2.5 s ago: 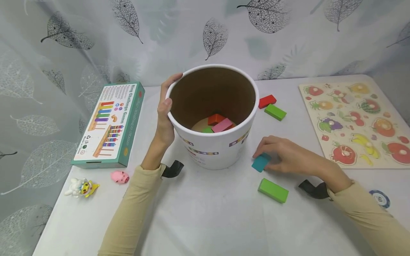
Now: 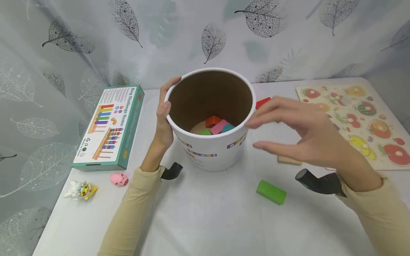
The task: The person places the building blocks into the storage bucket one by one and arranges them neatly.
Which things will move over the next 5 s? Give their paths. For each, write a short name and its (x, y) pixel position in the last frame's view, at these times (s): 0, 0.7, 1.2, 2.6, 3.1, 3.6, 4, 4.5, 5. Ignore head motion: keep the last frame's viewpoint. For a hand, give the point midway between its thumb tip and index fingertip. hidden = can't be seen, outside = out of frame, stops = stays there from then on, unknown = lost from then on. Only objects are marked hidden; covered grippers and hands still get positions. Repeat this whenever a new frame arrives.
green block: (271, 192) (272, 189) (262, 171) (231, 88) (219, 132) hidden hidden hidden hidden
green block: (272, 114) (272, 114) (272, 114) (272, 114) (272, 114) (272, 114) (272, 113) (276, 109) (277, 69)
right hand: (255, 139) (269, 189) (263, 174) (237, 89) (241, 86) (275, 89) (275, 112) (278, 108) (280, 72)

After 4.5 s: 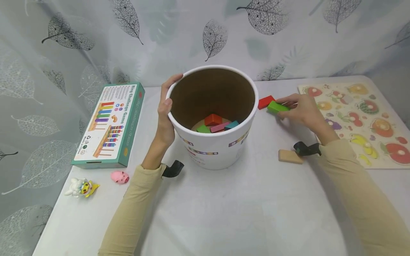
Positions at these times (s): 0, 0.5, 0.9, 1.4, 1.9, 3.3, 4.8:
green block: (278, 108) (280, 67) (239, 76) hidden hidden hidden hidden
plain wooden block: (290, 156) (290, 156) (290, 156) (290, 156) (290, 156) (296, 120) hidden
right hand: (280, 107) (283, 70) (245, 79) (243, 84) (295, 111) (297, 121) (262, 69)

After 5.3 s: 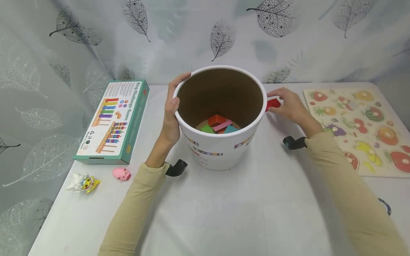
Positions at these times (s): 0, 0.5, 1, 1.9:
red block: (274, 104) (272, 109) (284, 80) (240, 75)
right hand: (269, 103) (269, 110) (282, 80) (241, 76)

